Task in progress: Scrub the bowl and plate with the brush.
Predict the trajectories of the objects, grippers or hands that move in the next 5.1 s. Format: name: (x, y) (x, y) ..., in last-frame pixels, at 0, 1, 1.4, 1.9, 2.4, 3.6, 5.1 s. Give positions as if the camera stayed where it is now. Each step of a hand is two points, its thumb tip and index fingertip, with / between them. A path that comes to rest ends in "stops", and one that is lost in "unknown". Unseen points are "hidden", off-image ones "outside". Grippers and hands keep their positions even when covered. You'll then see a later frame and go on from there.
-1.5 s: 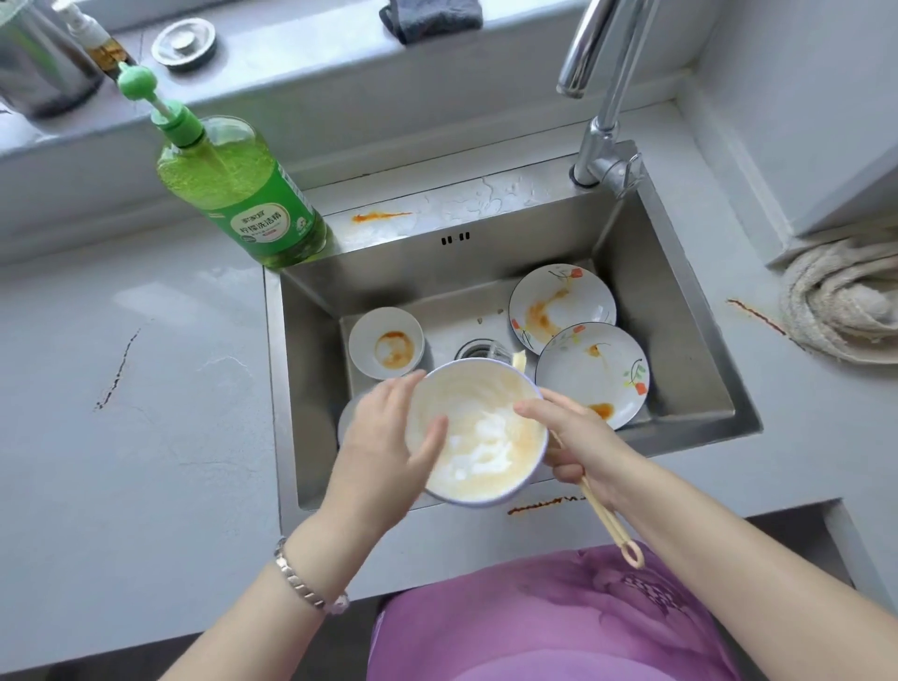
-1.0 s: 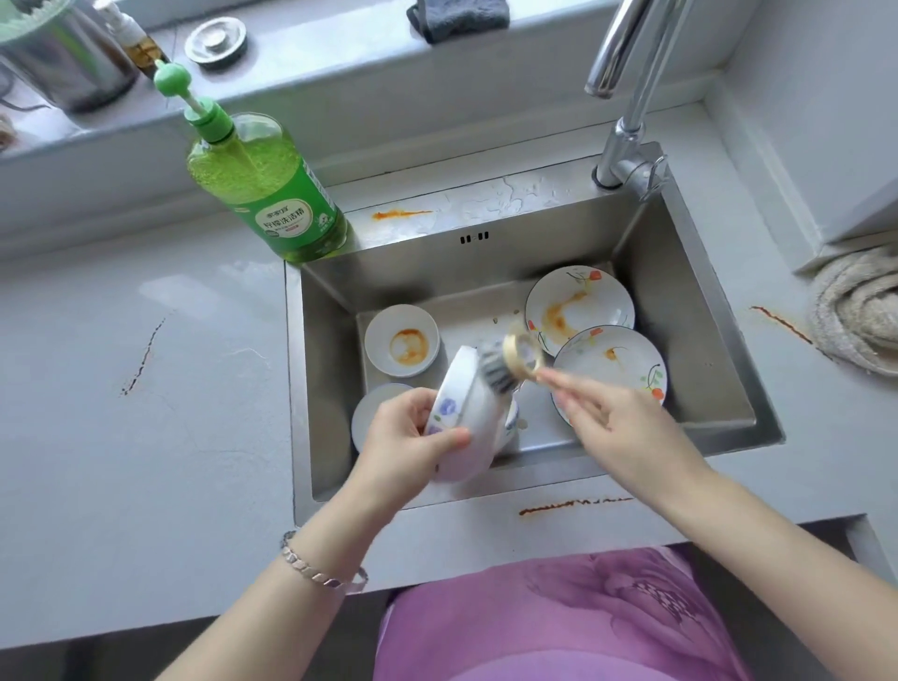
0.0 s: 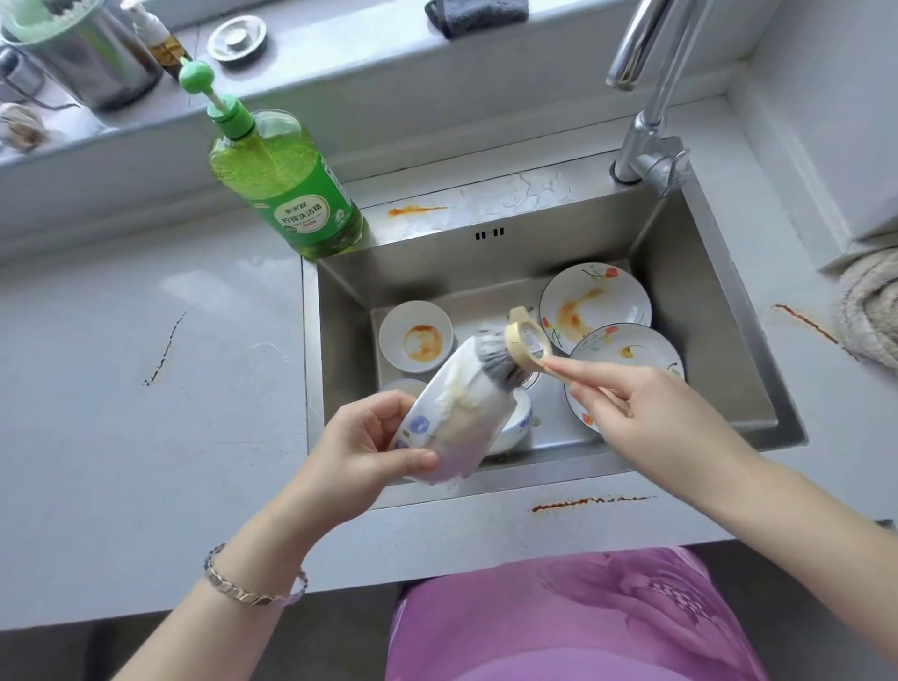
cream dish brush with grey bristles: (533, 358) (517, 343) (519, 371) (503, 395) (526, 371) (532, 378) (526, 388)
white bowl with blue flowers: (459, 409) (489, 424) (450, 410) (432, 408) (440, 416) (439, 338) (435, 356)
left hand: (438, 466)/(435, 436) (489, 439)/(469, 416) (453, 435)/(448, 411) (433, 441)/(431, 409) (432, 456)/(428, 423) (414, 378)/(406, 342) (444, 366)/(420, 347)
right hand: (566, 385)/(527, 363) (525, 449)/(508, 336) (556, 396)/(512, 368) (542, 430)/(496, 410) (565, 396)/(518, 371) (552, 387)/(528, 368) (554, 414)/(526, 384)

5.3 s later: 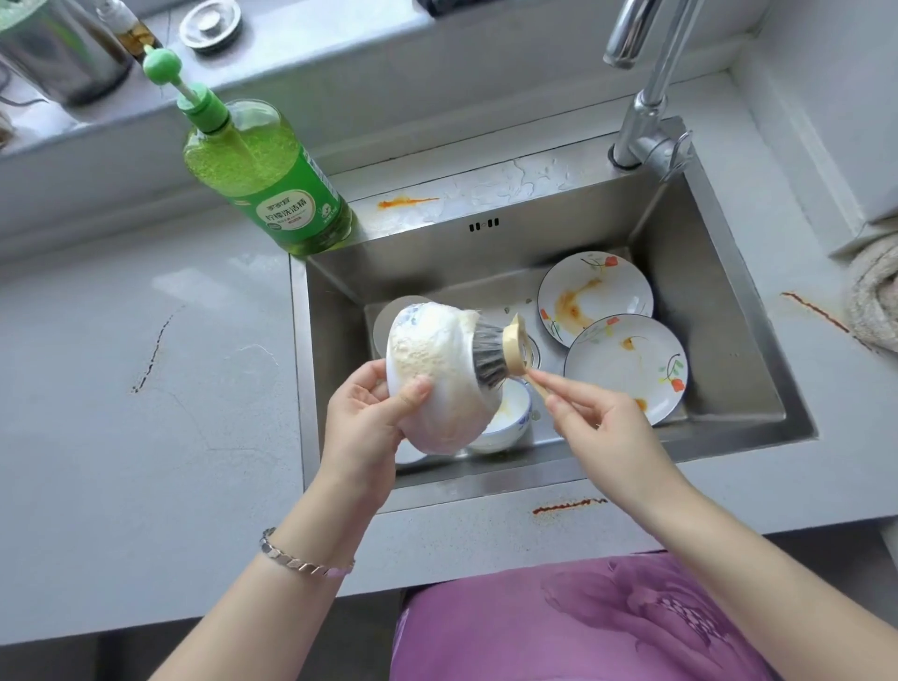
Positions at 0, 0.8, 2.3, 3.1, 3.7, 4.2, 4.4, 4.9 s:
cream dish brush with grey bristles: (519, 364) (616, 333) (499, 348) (517, 302) (558, 293) (458, 383) (452, 436) (486, 382)
white bowl with blue flowers: (441, 376) (499, 307) (474, 297) stops
white bowl with rose outline: (396, 317) (396, 317) (396, 326) (437, 350) (448, 398) (467, 407) (442, 396) (456, 401)
left hand: (443, 386)/(421, 362) (501, 330)/(492, 323) (384, 355)/(362, 332) (394, 383)/(390, 313) (403, 383)/(394, 345) (424, 370)/(426, 331) (399, 360)/(398, 323) (414, 361)/(418, 324)
right hand: (547, 397)/(520, 365) (625, 352)/(609, 330) (511, 368)/(494, 348) (501, 334)/(515, 293) (573, 329)/(554, 291) (502, 398)/(447, 371) (492, 439)/(435, 421) (528, 387)/(476, 372)

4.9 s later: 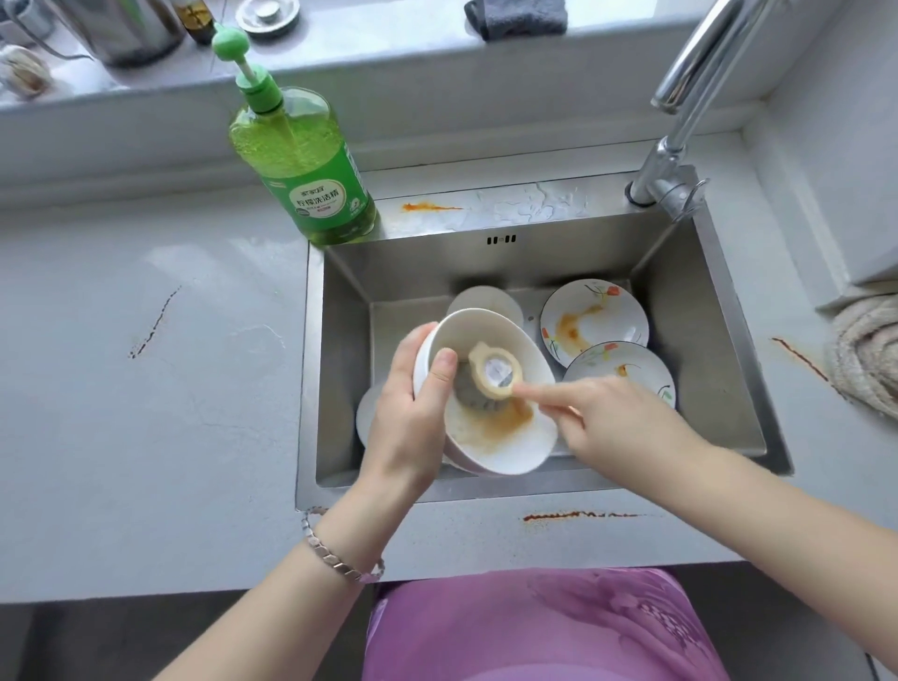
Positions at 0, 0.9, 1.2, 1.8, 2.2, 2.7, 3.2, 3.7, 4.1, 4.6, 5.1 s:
cream dish brush with grey bristles: (505, 383) (487, 365) (444, 417) (481, 422) (496, 384) (568, 352) (520, 345) (564, 491) (495, 405) (463, 444) (458, 445)
white bowl with rose outline: (488, 393) (469, 397) (448, 369) (448, 391) (449, 399) (445, 412) (482, 440) (462, 329) (453, 373) (476, 407) (444, 395)
left hand: (448, 352)/(449, 320) (433, 364)/(441, 327) (410, 344)/(411, 301) (415, 365)/(417, 323) (418, 369)/(423, 336) (425, 368)/(430, 345) (478, 365)/(489, 351) (479, 372)/(382, 332) (407, 359)/(399, 310) (445, 380)/(443, 332) (412, 364)/(410, 330)
right hand: (545, 392)/(496, 373) (525, 371)/(477, 347) (481, 425)/(442, 421) (511, 420)/(466, 417) (546, 427)/(490, 396) (589, 379)/(566, 346) (536, 406)/(531, 357) (515, 367)/(537, 322) (534, 423)/(490, 407) (499, 454)/(464, 434) (491, 452)/(453, 442)

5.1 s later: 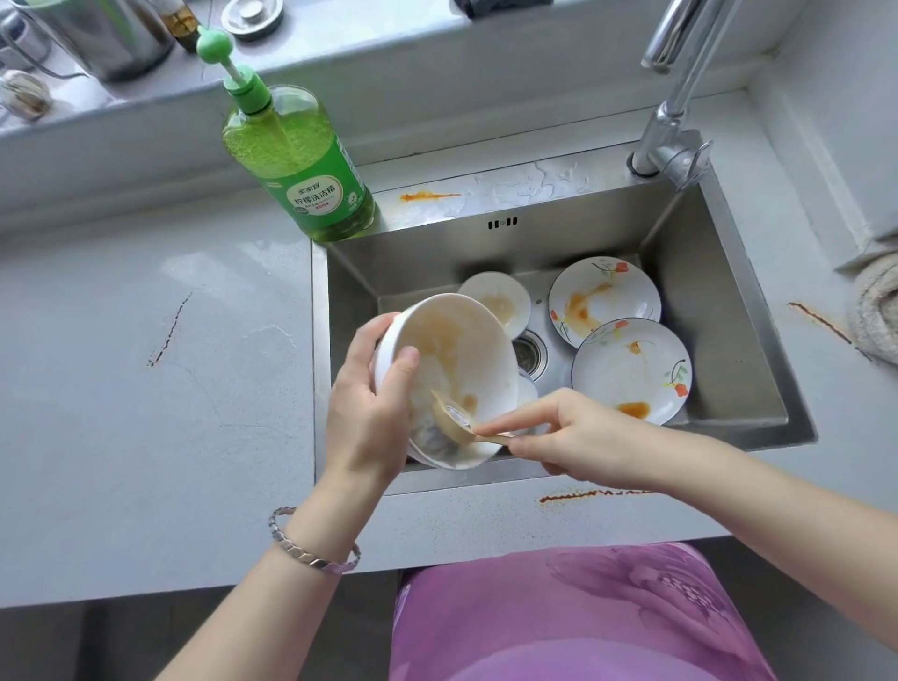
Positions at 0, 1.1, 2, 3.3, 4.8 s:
cream dish brush with grey bristles: (464, 428) (484, 427) (488, 383) (592, 436) (563, 337)
white bowl with rose outline: (448, 379) (447, 384) (497, 434) (489, 414) (491, 397)
left hand: (413, 350)/(410, 317) (419, 357)/(417, 322) (457, 398)/(462, 368) (431, 408)/(447, 378) (484, 437)/(486, 406)
right hand: (498, 433)/(460, 426) (518, 429)/(474, 426) (550, 415)/(499, 406) (566, 393)/(551, 373) (593, 360)/(559, 327)

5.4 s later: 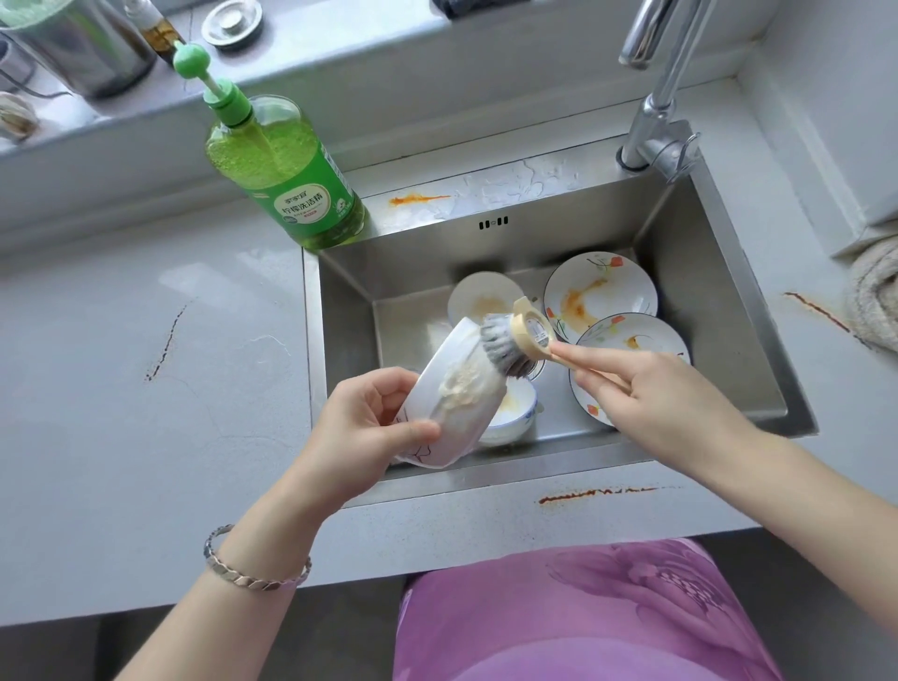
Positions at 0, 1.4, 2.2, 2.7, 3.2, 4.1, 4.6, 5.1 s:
cream dish brush with grey bristles: (540, 347) (480, 342) (461, 357) (501, 353) (517, 376) (527, 369) (491, 371) (497, 387)
white bowl with rose outline: (452, 395) (420, 366) (392, 343) (393, 316) (416, 293) (468, 443) (419, 369) (427, 357)
left hand: (440, 435)/(443, 403) (415, 356)/(415, 338) (390, 321)/(389, 313) (386, 310)/(381, 298) (385, 301)/(386, 283) (439, 452)/(450, 427) (386, 366)/(394, 352) (405, 354)/(410, 339)
right hand: (568, 368)/(530, 340) (509, 380)/(473, 339) (501, 407)/(462, 359) (520, 386)/(501, 343) (530, 396)/(505, 369) (566, 397)/(533, 364) (507, 406)/(479, 372) (518, 419)/(492, 388)

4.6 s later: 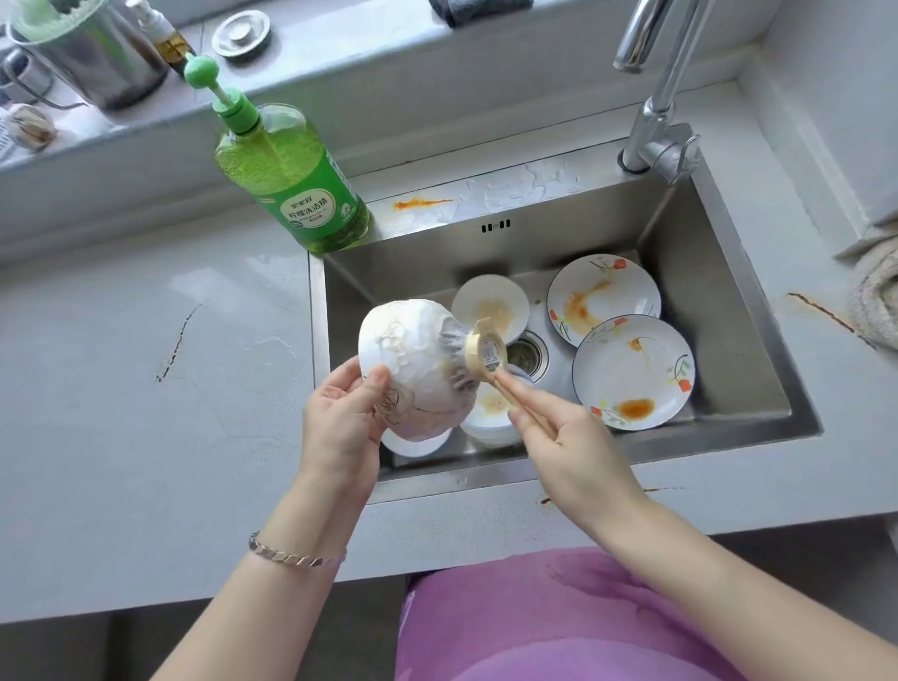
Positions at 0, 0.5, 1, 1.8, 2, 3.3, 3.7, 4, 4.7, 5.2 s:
cream dish brush with grey bristles: (490, 369) (497, 386) (604, 329) (571, 336) (542, 357) (590, 323) (534, 368) (481, 379) (493, 364) (462, 426)
white bowl with rose outline: (418, 366) (427, 355) (479, 298) stops
white bowl with blue rim: (415, 441) (415, 441) (415, 441) (415, 441) (421, 430) (520, 389) (501, 392) (510, 394) (490, 392) (476, 396)
left hand: (387, 365)/(395, 352) (406, 354)/(411, 339) (469, 316)/(473, 317) (449, 324)/(454, 302) (409, 385)/(416, 371) (467, 372)/(450, 329) (438, 361)/(437, 321) (455, 357)/(457, 323) (432, 348)/(438, 329) (421, 355)/(431, 330)
right hand: (506, 404)/(478, 370) (518, 418)/(491, 387) (616, 352)/(600, 327) (581, 363)/(564, 343) (556, 381)/(539, 357) (582, 371)/(581, 315) (584, 387)/(537, 369) (517, 388)/(475, 363) (530, 363)/(489, 351) (493, 427)/(450, 414)

